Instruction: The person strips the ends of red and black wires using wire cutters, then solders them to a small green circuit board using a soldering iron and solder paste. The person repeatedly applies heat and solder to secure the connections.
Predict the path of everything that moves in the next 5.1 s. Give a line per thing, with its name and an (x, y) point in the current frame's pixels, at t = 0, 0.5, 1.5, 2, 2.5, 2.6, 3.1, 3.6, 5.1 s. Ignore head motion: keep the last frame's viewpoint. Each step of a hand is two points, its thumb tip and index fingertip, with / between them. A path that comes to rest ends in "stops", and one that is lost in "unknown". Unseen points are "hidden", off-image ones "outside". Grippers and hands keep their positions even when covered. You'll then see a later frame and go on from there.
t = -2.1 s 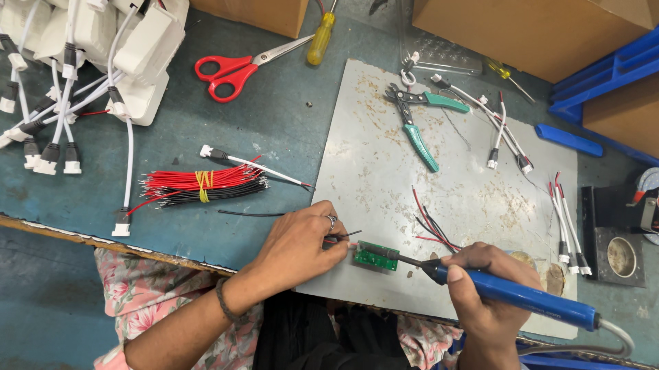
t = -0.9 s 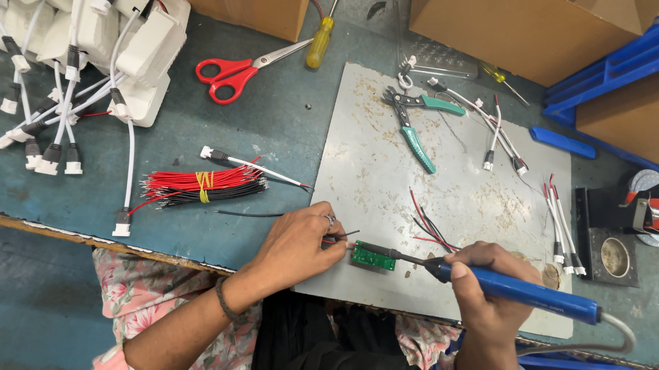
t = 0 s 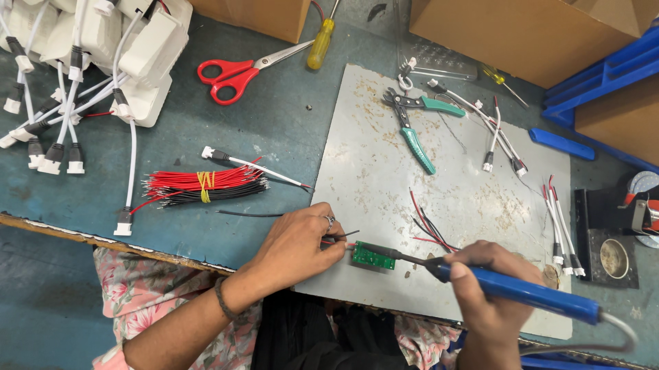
blue soldering iron: (484, 282) (558, 300) (512, 304) (623, 322) outside outside outside (658, 308) (519, 293)
pair of red and black wires: (336, 237) (337, 238) (339, 238) (322, 241) (295, 238) (297, 236) (297, 236) (302, 236) (339, 240)
left hand: (340, 246)/(338, 240) (343, 246)/(340, 242) (345, 246)/(341, 240) (333, 252)/(323, 247) (308, 241)/(299, 237) (309, 241)/(297, 236) (309, 244)/(297, 240) (312, 239)/(301, 241) (343, 248)/(334, 243)
right hand: (455, 263)/(456, 261) (552, 289)/(548, 285) (502, 289)/(498, 286) (634, 310)/(627, 314) outside/(658, 298) outside/(658, 298) outside/(657, 298) outside (509, 281)/(503, 281)

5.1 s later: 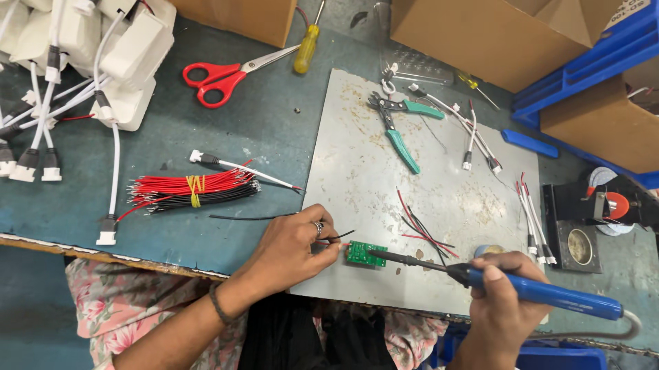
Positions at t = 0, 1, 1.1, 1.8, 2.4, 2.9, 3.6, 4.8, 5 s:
blue soldering iron: (498, 282) (466, 267) (469, 268) (466, 267) (474, 267) (475, 267) (477, 267) (464, 265) (462, 266)
right hand: (490, 271)/(484, 272) (448, 252)/(445, 249) (452, 252)/(450, 249) (449, 252)/(446, 249) (456, 252)/(453, 249) (458, 253)/(456, 249) (460, 253)/(458, 249) (445, 250)/(443, 247) (442, 252)/(441, 248)

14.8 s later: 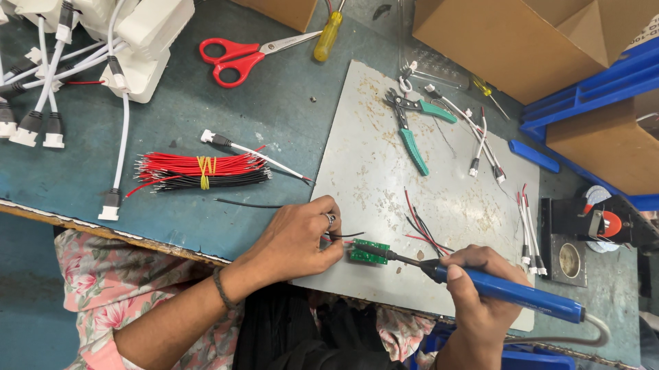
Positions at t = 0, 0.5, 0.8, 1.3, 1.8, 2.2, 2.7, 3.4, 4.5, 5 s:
blue soldering iron: (473, 281) (475, 280) (476, 280) (481, 281) (483, 281) (489, 283) (474, 280) (469, 279) (473, 277) (475, 279)
left hand: (341, 244)/(327, 239) (341, 244)/(327, 239) (341, 244)/(328, 239) (341, 244)/(328, 239) (342, 242)/(328, 239) (342, 243)/(331, 239) (339, 233)/(333, 226) (334, 233)/(334, 228) (338, 238)/(330, 231) (338, 238)/(329, 231)
right hand: (449, 266)/(451, 262) (453, 266)/(454, 261) (456, 265)/(457, 262) (462, 266)/(461, 260) (464, 266)/(463, 261) (470, 268)/(470, 262) (455, 265)/(455, 259) (448, 265)/(449, 258) (452, 264)/(453, 257) (457, 265)/(457, 259)

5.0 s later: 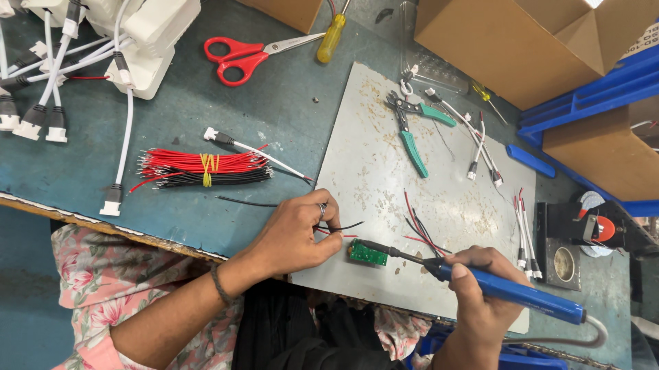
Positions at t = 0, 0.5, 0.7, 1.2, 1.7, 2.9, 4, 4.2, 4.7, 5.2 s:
blue soldering iron: (474, 281) (472, 280) (472, 281) (472, 281) (471, 282) (450, 282) (455, 282) (454, 281) (486, 292) (508, 284)
pair of red and black wires: (338, 231) (339, 231) (337, 231) (338, 231) (338, 231) (338, 231) (333, 218) (334, 217) (336, 217) (355, 234)
small green circuit board: (369, 253) (369, 253) (369, 253) (369, 253) (369, 253) (375, 249) (377, 248) (377, 248) (378, 250) (397, 255)
left hand: (339, 237)/(329, 231) (340, 238)/(329, 232) (341, 237)/(330, 231) (339, 237)/(330, 231) (339, 237)/(329, 231) (338, 236)/(330, 231) (335, 224)/(329, 219) (336, 223)/(327, 218) (339, 224)/(333, 218) (359, 242)/(356, 234)
right hand: (456, 266)/(456, 260) (453, 267)/(453, 260) (452, 265)/(452, 259) (453, 267)/(453, 260) (453, 269)/(452, 262) (428, 269)/(428, 263) (439, 268)/(438, 265) (439, 266)/(436, 263) (487, 285)/(478, 281) (516, 292)/(509, 271)

